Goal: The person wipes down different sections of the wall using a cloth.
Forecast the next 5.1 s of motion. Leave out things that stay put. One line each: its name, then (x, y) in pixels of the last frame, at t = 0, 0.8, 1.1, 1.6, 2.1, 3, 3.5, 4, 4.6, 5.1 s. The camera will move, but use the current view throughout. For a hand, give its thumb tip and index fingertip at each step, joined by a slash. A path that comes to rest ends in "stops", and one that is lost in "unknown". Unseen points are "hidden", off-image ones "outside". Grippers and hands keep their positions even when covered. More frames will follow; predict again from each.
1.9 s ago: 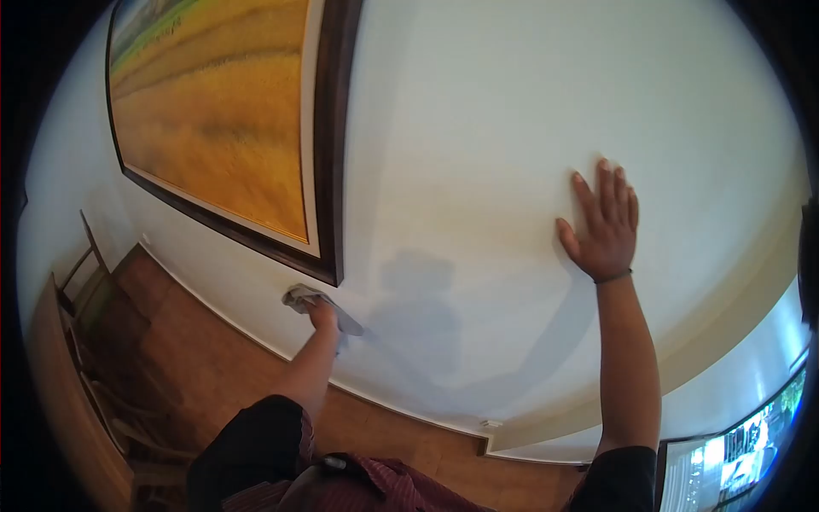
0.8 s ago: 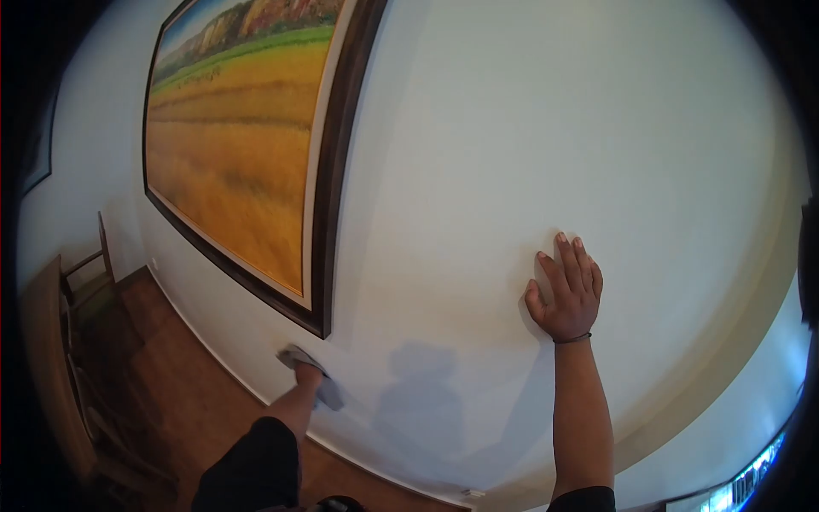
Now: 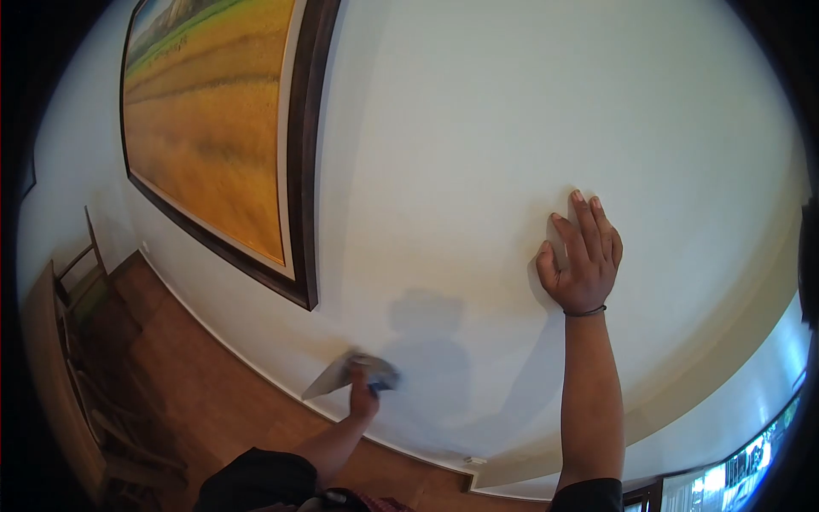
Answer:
gray cloth: (360, 372) (370, 313) (437, 247) (420, 241) (420, 187) (592, 43) (381, 265) outside (445, 89) outside
left hand: (374, 375)/(373, 360) (395, 322)/(370, 295) (427, 246)/(414, 222) unknown
right hand: (557, 236)/(558, 217) (558, 243)/(562, 225) (506, 267)/(535, 222) (403, 271)/(400, 244) (401, 217)/(409, 176) (595, 71)/(603, 36) (404, 289)/(397, 283) outside (479, 123)/(466, 105) (430, 34)/(415, 8)

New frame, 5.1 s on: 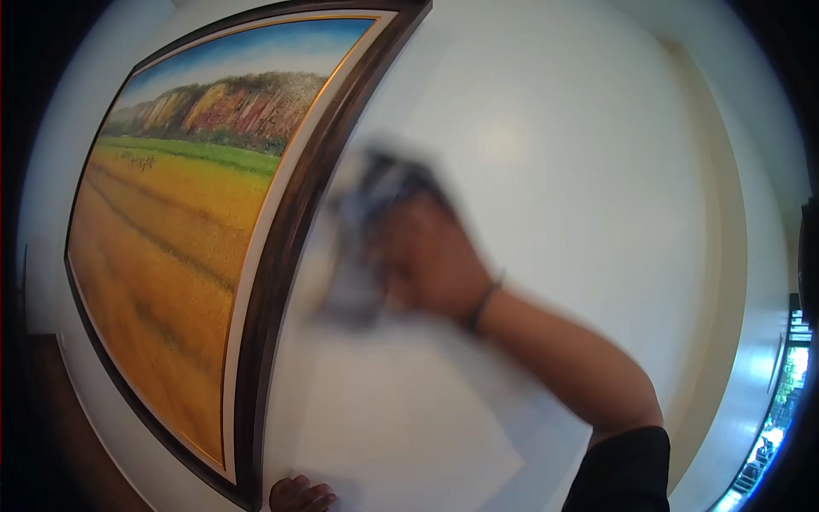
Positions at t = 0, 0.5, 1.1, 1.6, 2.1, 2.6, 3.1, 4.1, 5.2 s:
gray cloth: (374, 224) (487, 95) (354, 465) (612, 132) (547, 163) (713, 257) (430, 93) (706, 274) (683, 257)
left hand: (330, 511)/(331, 496) (323, 511)/(324, 494) (321, 509)/(328, 494) (321, 506)/(326, 491) (336, 507)/(321, 484) (319, 504)/(306, 481) stops
right hand: (392, 279)/(379, 249) (496, 104)/(499, 81) (380, 491)/(365, 482) (597, 134)/(612, 130) (558, 173)/(557, 150) (698, 241)/(703, 232) (458, 108)/(453, 90) (692, 257)/(704, 250) (678, 255)/(690, 260)

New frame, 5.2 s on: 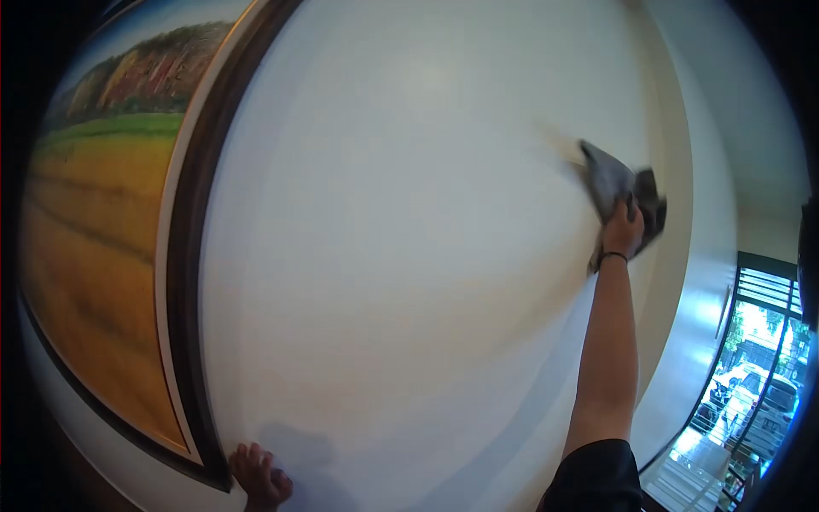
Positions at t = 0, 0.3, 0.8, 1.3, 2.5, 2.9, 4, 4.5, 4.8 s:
gray cloth: (623, 198) (648, 274) (518, 170) (367, 197) (251, 211) (528, 220) (268, 330) (531, 342) (606, 402)
left hand: (281, 472)/(265, 451) (298, 434)/(272, 406) (293, 317)/(288, 266) (285, 318)/(275, 271) (287, 326)/(275, 288) (292, 329)/(294, 283) (386, 159)/(358, 95) (359, 175)/(366, 123) (363, 172)/(370, 127)
right hand: (619, 196)/(632, 202) (639, 258)/(644, 253) (497, 172)/(503, 151) (377, 233)/(377, 192) (262, 240)/(246, 222) (531, 245)/(540, 216) (278, 360)/(272, 337) (521, 367)/(541, 341) (594, 389)/(610, 387)

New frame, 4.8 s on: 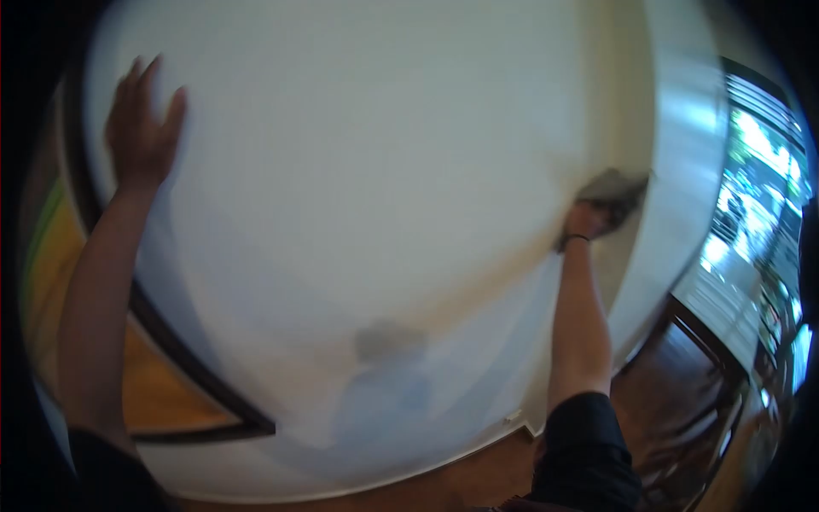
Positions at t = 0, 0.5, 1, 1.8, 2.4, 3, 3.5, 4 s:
gray cloth: (607, 201) (264, 353) (498, 248) (360, 388) (517, 316) (371, 389) (580, 312) (371, 431)
left hand: (175, 84)/(158, 52) (167, 110)/(155, 77) (168, 102)/(158, 71) (170, 114)/(154, 87) (192, 122)/(173, 87) (240, 165)/(216, 121) (355, 301)/(364, 265) (353, 299)/(358, 268)
right hand: (587, 188)/(606, 183) (289, 375)/(270, 362) (498, 269)/(506, 245) (364, 409)/(359, 399) (492, 323)/(514, 315) (361, 401)/(364, 376) (560, 297)/(572, 291) (368, 415)/(358, 411)

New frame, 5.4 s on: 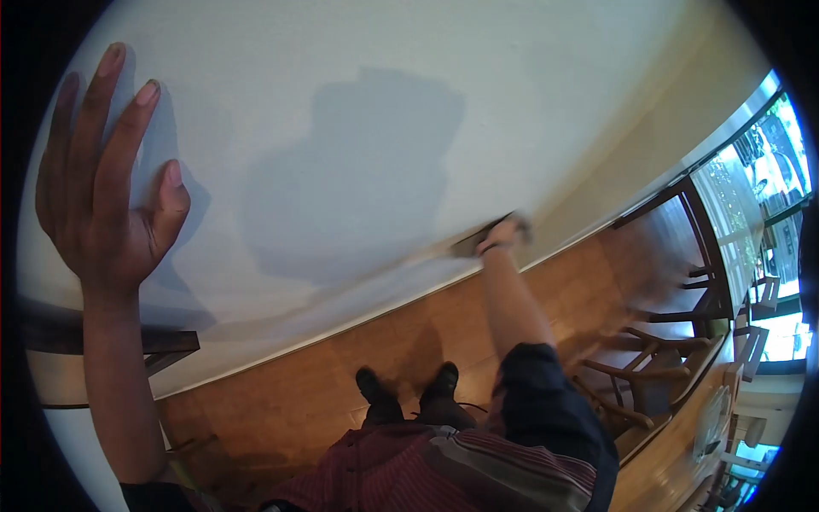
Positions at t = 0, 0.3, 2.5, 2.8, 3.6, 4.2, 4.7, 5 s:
gray cloth: (496, 233) (596, 164) (490, 174) (321, 159) (444, 231) (259, 347) (399, 299) (450, 368)
left hand: (143, 147)/(146, 79) (141, 148)/(142, 83) (136, 167)/(91, 146) (193, 369)/(134, 368) (282, 448)/(286, 449) (298, 460)/(302, 461) (284, 411)/(283, 409) (311, 366)/(312, 364)
right hand: (482, 214)/(495, 214) (600, 145)/(600, 148) (442, 189)/(474, 174) (272, 242)/(271, 212) (380, 227)/(423, 209) (263, 330)/(257, 326) (431, 294)/(410, 277) (463, 365)/(468, 361)

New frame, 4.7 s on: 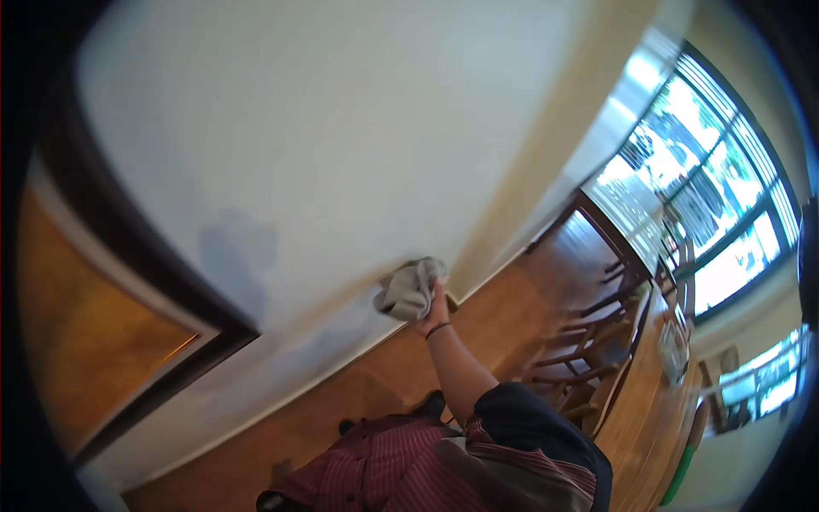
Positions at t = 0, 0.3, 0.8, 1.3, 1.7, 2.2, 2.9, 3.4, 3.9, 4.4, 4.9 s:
gray cloth: (408, 289) (442, 363) (533, 336) (469, 333) (431, 314) (492, 233) (492, 243) (527, 188) (615, 67) (655, 21) (519, 207)
left hand: (290, 457)/(288, 456) (316, 396)/(314, 397) (508, 346)/(492, 342) (466, 321)/(459, 318) (438, 297)/(437, 305) (499, 231)/(496, 233) (492, 233)/(488, 236) (535, 191)/(526, 184) (627, 79)/(625, 60) (657, 29)/(650, 6) (539, 207)/(531, 197)
right hand: (434, 276)/(411, 273) (453, 355)/(453, 356) (523, 348)/(520, 342) (518, 353)/(515, 353) (558, 369)/(554, 370) (568, 345)/(567, 347) (601, 112)/(614, 92) (609, 112)/(612, 96) (607, 113)/(608, 102) (607, 111)/(608, 101) (601, 105)/(606, 95)

